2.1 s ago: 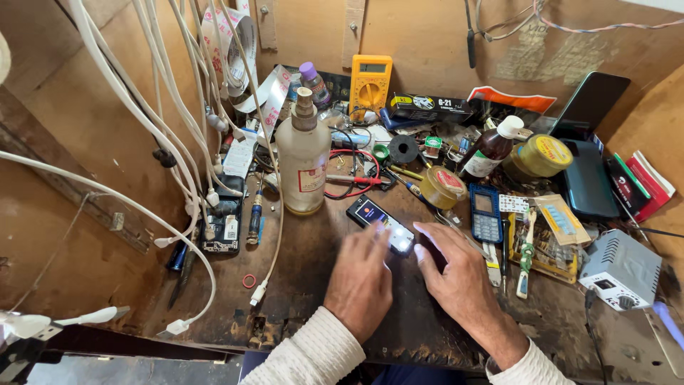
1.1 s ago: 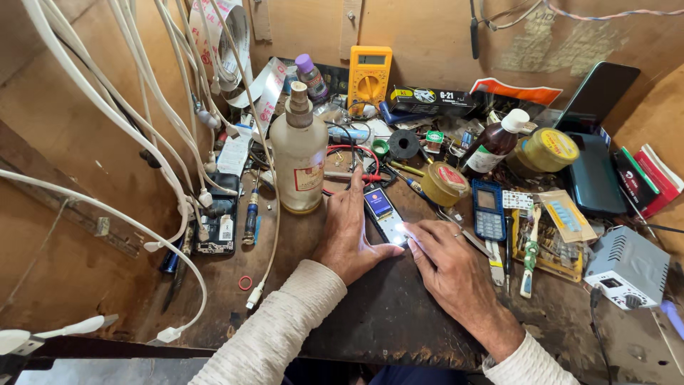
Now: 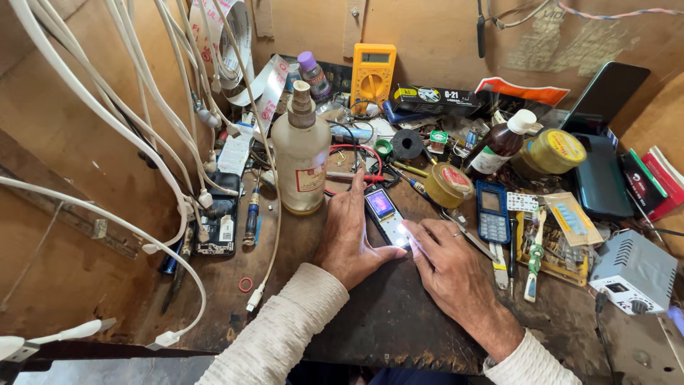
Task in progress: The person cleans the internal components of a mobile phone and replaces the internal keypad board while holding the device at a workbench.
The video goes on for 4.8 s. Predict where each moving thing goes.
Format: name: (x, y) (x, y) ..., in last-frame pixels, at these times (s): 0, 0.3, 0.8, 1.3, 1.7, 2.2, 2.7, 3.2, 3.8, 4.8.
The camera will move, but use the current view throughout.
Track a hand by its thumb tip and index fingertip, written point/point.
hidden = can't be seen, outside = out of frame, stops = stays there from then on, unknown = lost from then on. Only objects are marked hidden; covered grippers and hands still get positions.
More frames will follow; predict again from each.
black keypad phone with lit screen: (388, 218) (388, 218) (386, 218) (388, 220) (387, 219) (388, 218) (386, 221) (392, 217) (389, 193) (391, 193)
left hand: (402, 257)/(359, 170) (403, 257)/(359, 169) (403, 258)/(359, 170) (402, 258)/(358, 171) (403, 257)/(360, 171) (403, 258)/(360, 170) (398, 256)/(361, 173) (401, 259)/(363, 170) (387, 213)/(389, 190) (386, 214)/(387, 186)
right hand: (413, 250)/(404, 222) (411, 249)/(403, 219) (411, 247)/(403, 221) (418, 245)/(415, 229) (415, 249)/(410, 226) (414, 250)/(409, 226) (415, 232)/(415, 220) (410, 226)/(406, 226) (407, 210)/(402, 206) (413, 208)/(404, 204)

